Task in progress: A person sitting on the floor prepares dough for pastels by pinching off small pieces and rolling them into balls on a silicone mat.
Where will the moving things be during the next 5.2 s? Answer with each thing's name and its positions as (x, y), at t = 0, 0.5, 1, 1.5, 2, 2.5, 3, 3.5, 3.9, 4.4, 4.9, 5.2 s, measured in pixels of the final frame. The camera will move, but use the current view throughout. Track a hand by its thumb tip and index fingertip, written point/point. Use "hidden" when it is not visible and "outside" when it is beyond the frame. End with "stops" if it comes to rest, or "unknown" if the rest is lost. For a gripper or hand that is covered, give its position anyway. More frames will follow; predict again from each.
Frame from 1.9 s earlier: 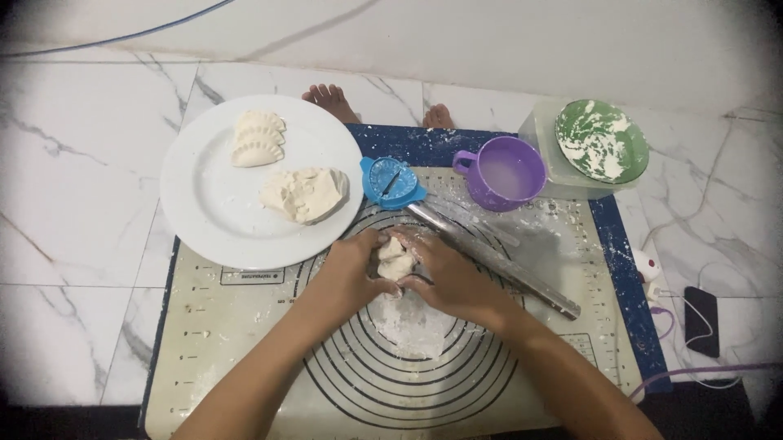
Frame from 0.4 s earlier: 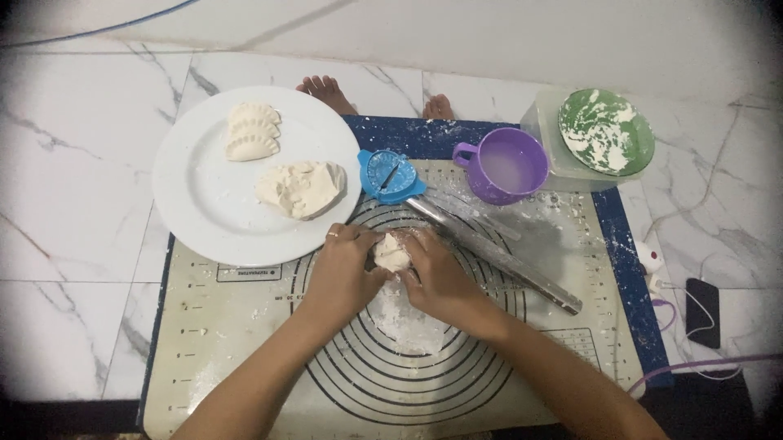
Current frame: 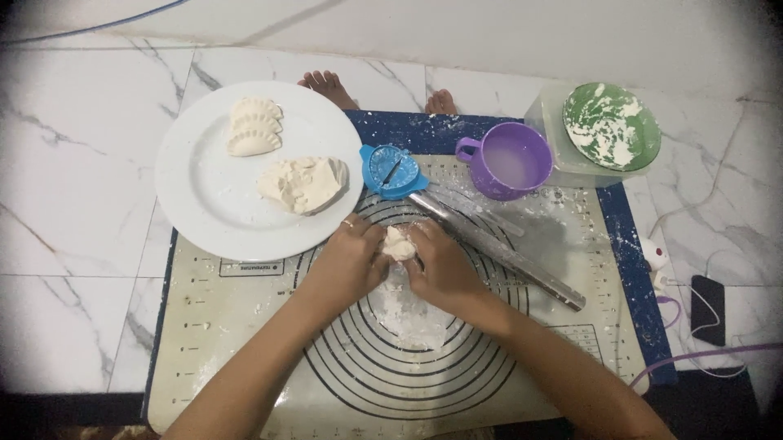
small piece of white dough: (398, 244) (402, 238) (417, 222) (391, 236) (392, 242) (399, 238) (401, 237) (407, 234) (409, 222) (400, 225) (422, 221) (406, 234)
left hand: (387, 256)/(384, 235) (390, 246)/(386, 233) (397, 253)/(382, 216) (385, 258)/(380, 211) (374, 258)/(376, 220) (380, 243)/(380, 226) (381, 238)/(381, 230) (390, 237)/(391, 224) (387, 231)/(383, 210) (357, 218)/(372, 198) (364, 239)/(384, 228) (371, 238)/(378, 224)
right hand: (404, 256)/(399, 243) (404, 244)/(403, 240) (422, 229)/(426, 221) (404, 262)/(401, 226) (394, 265)/(389, 228) (398, 246)/(396, 228) (402, 241)/(396, 230) (411, 238)/(406, 227) (419, 234)/(415, 219) (413, 237)/(414, 225) (430, 229)/(435, 215) (413, 241)/(413, 228)

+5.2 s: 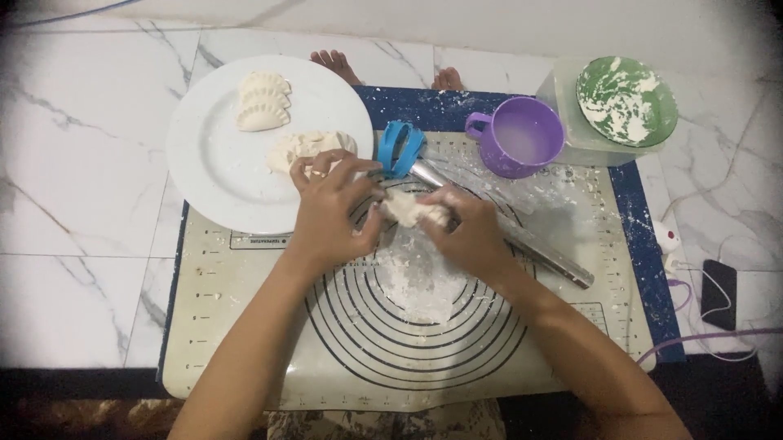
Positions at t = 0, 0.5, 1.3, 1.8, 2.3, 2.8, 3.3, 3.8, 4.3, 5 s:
small piece of white dough: (412, 210) (415, 217) (420, 227) (415, 231) (407, 217) (406, 202) (406, 204) (408, 206) (415, 220) (410, 214)
left hand: (377, 213)/(385, 200) (397, 220)/(401, 195) (403, 218)/(400, 210) (403, 221)/(394, 212) (402, 223)/(394, 214) (397, 207)/(386, 204) (401, 207)/(387, 203) (402, 207)/(388, 207) (412, 241)/(390, 204) (401, 229)/(390, 212)
right hand: (419, 217)/(419, 204) (426, 239)/(417, 208) (422, 241)/(409, 197) (418, 242)/(404, 206) (413, 227)/(403, 200) (410, 210)/(402, 192) (413, 205)/(406, 195) (421, 213)/(410, 201) (420, 231)/(413, 212) (404, 226)/(402, 200)

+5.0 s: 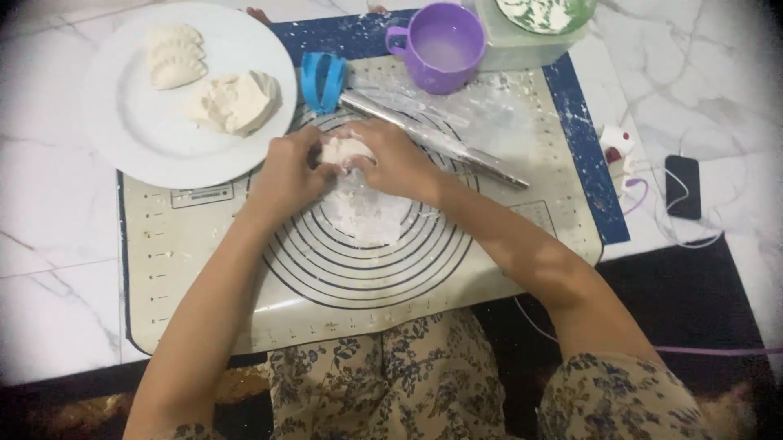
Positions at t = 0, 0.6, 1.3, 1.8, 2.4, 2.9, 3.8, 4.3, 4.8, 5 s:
small piece of white dough: (345, 152) (347, 152) (348, 163) (342, 166) (338, 163) (360, 136) (396, 162) stops
left hand: (340, 169)/(325, 154) (327, 162)/(328, 160) (325, 162)/(331, 148) (329, 195)/(326, 129) (338, 185)/(326, 132) (287, 118)/(300, 105) (244, 129)/(287, 109) (256, 128)/(296, 113) (263, 125)/(301, 116) (269, 127)/(304, 116)
right hand: (342, 165)/(334, 139) (347, 151)/(338, 139) (366, 180)/(340, 141) (359, 188)/(346, 148) (349, 171)/(338, 148) (350, 149)/(351, 132) (379, 110)/(389, 162) (378, 112)/(396, 163) (382, 107)/(396, 159) (389, 106)/(397, 156)

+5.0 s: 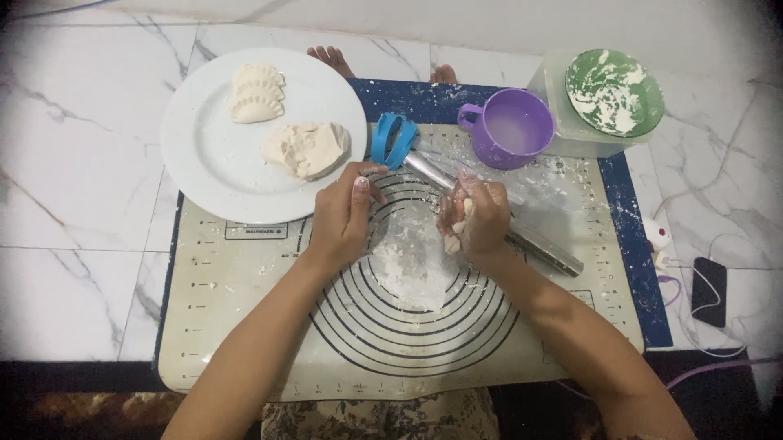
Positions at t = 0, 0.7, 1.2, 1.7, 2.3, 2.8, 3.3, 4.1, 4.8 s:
small piece of white dough: (459, 225) (412, 218) (404, 241) (411, 222) (414, 211) (409, 217) (405, 212) (411, 204) (411, 204)
left hand: (359, 180)/(388, 171) (355, 170)/(375, 161) (350, 168)/(370, 160) (353, 170)/(373, 161) (407, 213)/(417, 184) (393, 232)/(396, 201) (392, 226)/(396, 194) (399, 211)/(402, 200) (399, 209)/(402, 202)
right hand: (466, 172)/(464, 220) (413, 240)/(401, 188) (401, 259)/(390, 232) (416, 243)/(405, 207) (412, 229)/(416, 190) (415, 244)/(418, 197) (408, 225)/(413, 195) (410, 207)/(410, 197) (421, 209)/(413, 195)

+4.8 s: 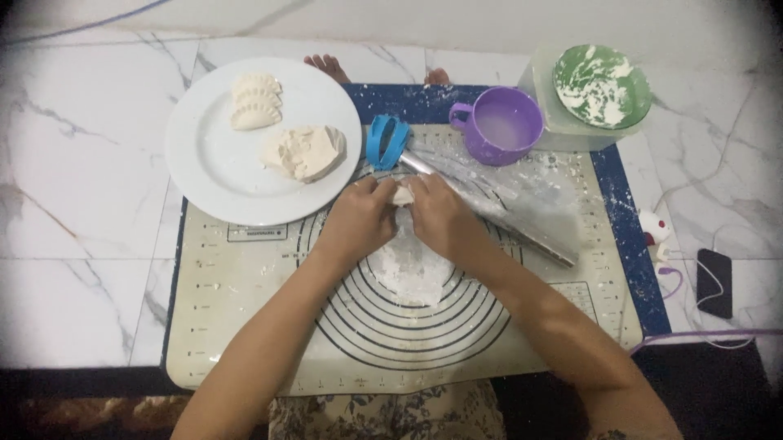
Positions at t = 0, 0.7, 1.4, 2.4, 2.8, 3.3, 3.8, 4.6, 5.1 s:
left hand: (391, 200)/(394, 193) (389, 215)/(395, 188) (402, 226)/(390, 195) (399, 192)/(387, 191) (394, 192)/(387, 191) (394, 214)/(383, 191) (398, 230)/(392, 185) (385, 213)/(385, 193) (386, 210)/(386, 197)
right hand: (412, 199)/(404, 186) (414, 230)/(404, 184) (405, 224)/(401, 190) (401, 198)/(401, 180) (404, 196)/(404, 184) (408, 215)/(408, 188) (402, 235)/(407, 192) (406, 219)/(400, 193) (405, 213)/(400, 190)

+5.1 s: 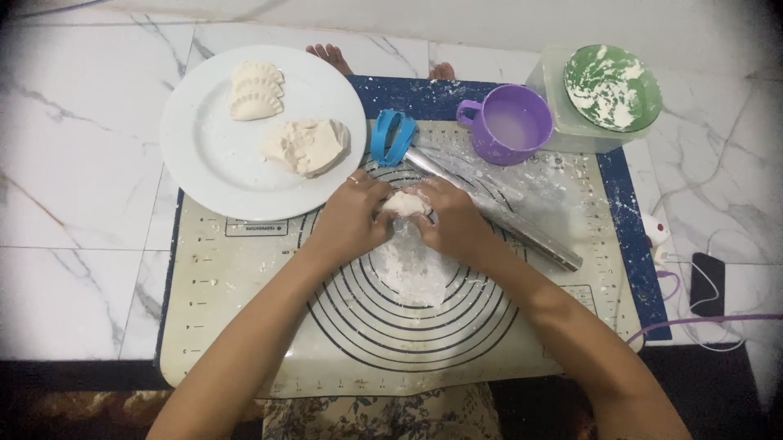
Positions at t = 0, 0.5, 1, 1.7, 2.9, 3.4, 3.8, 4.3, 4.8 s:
small piece of white dough: (406, 204) (408, 202) (404, 205) (407, 210) (410, 204) (408, 225) (412, 226) (415, 218) (419, 216)
left hand: (391, 213)/(391, 199) (395, 207)/(392, 199) (384, 224)/(382, 192) (389, 223)/(386, 201) (402, 217)/(397, 200) (402, 247)/(396, 203) (401, 249)/(396, 206) (402, 235)/(399, 197) (401, 225)/(398, 203)
right hand: (410, 216)/(406, 192) (409, 213)/(408, 194) (416, 216)/(418, 188) (419, 224)/(419, 201) (416, 211)/(421, 200) (418, 243)/(420, 206) (411, 249)/(418, 209) (417, 237)/(418, 207) (418, 231)/(415, 206)

